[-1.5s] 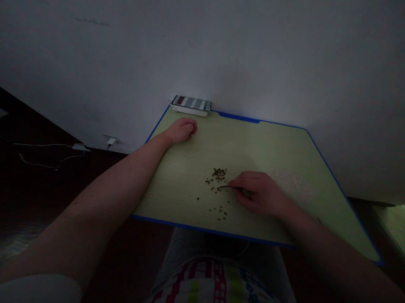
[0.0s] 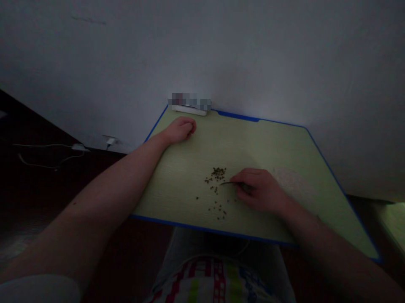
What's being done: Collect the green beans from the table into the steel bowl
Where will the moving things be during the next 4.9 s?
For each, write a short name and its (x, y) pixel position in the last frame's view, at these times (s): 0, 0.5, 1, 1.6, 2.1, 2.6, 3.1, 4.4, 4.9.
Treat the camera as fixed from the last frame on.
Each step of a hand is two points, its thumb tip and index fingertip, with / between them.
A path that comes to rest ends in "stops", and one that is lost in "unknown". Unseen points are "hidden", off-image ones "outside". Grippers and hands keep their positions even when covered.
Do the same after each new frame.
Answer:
clear plastic protractor: (234, 186) (232, 188) (230, 190) (228, 199) (232, 185) (225, 184) (223, 189) (224, 193) (221, 202)
right hand: (238, 187)/(228, 184) (237, 189)/(226, 187) (237, 191)/(225, 189) (233, 197)/(221, 196) (235, 188)/(224, 182) (230, 187)/(219, 183) (227, 188)/(215, 184) (230, 194)/(219, 194) (226, 201)/(215, 201)

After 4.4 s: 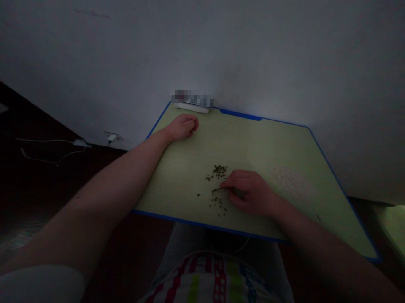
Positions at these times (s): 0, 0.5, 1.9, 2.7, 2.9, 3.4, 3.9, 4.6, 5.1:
clear plastic protractor: (225, 191) (222, 200) (233, 174) (225, 173) (225, 180) (194, 141) (167, 180) (187, 176) (180, 192)
larger pile of green beans: (219, 172) (219, 172) (219, 170) (215, 175) (213, 176) (216, 180) stops
left hand: (193, 128)/(196, 131) (193, 127)/(196, 131) (193, 128)/(195, 131) (193, 128)/(195, 130) (193, 128)/(195, 130) (187, 120)/(188, 120) (185, 116)/(183, 116) stops
right hand: (231, 192)/(220, 191) (227, 199)/(216, 199) (236, 177)/(228, 170) (230, 175)/(221, 169) (230, 182)/(220, 177) (200, 141)/(190, 141) (172, 173)/(162, 180) (191, 169)/(181, 171) (182, 183)/(171, 187)

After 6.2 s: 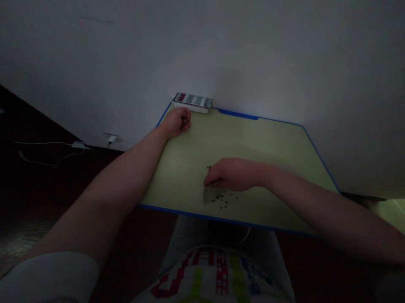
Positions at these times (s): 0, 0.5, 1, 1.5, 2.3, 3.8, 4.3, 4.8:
clear plastic protractor: (213, 193) (233, 190) (225, 193) (221, 203) (240, 213) (241, 187) (238, 189) (235, 189)
small cluster of green beans: (222, 199) (227, 206) (227, 206) (228, 209) hidden hidden hidden hidden
right hand: (215, 186)/(204, 192) (240, 186)/(228, 183) (235, 190)/(223, 185) (224, 193)/(210, 198) (249, 209)/(237, 207) (245, 184)/(240, 173) (241, 185)/(234, 176) (238, 185)/(231, 176)

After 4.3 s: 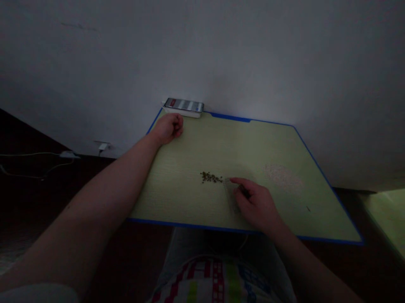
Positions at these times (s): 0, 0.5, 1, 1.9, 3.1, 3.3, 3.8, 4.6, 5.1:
clear plastic protractor: (233, 194) (230, 195) (232, 194) (242, 194) (303, 173) (279, 181) (238, 177) (231, 179) (235, 204)
right hand: (237, 190)/(229, 181) (233, 191)/(226, 181) (236, 191)/(228, 180) (245, 193)/(238, 182) (301, 169)/(304, 155) (282, 180)/(280, 167) (241, 178)/(235, 164) (234, 174)/(223, 176) (240, 199)/(230, 201)

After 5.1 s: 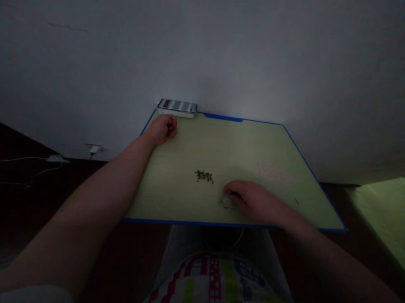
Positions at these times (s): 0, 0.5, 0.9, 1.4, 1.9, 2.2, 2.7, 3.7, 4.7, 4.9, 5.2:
clear plastic protractor: (229, 200) (239, 210) (267, 182) (267, 186) (248, 186) (228, 210) (236, 223) (227, 175) (223, 181) (227, 174) (223, 174)
right hand: (234, 196)/(225, 198) (245, 204)/(235, 202) (272, 177)/(267, 172) (269, 180)/(262, 174) (251, 184)/(244, 178) (234, 206)/(222, 204) (243, 219)/(229, 219) (232, 173)/(224, 169) (229, 179)/(220, 175) (233, 172)/(224, 169) (227, 169)/(217, 169)

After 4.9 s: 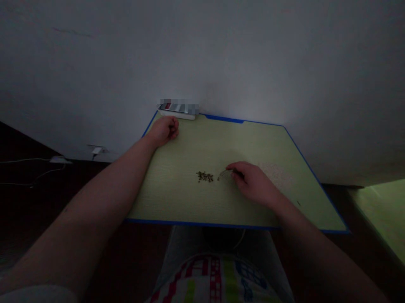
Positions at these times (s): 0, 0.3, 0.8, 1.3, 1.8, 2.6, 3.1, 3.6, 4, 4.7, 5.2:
clear plastic protractor: (228, 175) (224, 175) (228, 205) (212, 207) (206, 201) (258, 179) (233, 182) (259, 168) (225, 194) (256, 178) (257, 174)
right hand: (234, 173)/(225, 170) (229, 170)/(219, 170) (233, 200)/(222, 200) (218, 204)/(209, 196) (209, 190)/(203, 189) (255, 172)/(256, 170) (234, 171)/(231, 169) (258, 160)/(258, 160) (226, 183)/(223, 183) (252, 169)/(253, 169) (254, 168)/(251, 163)

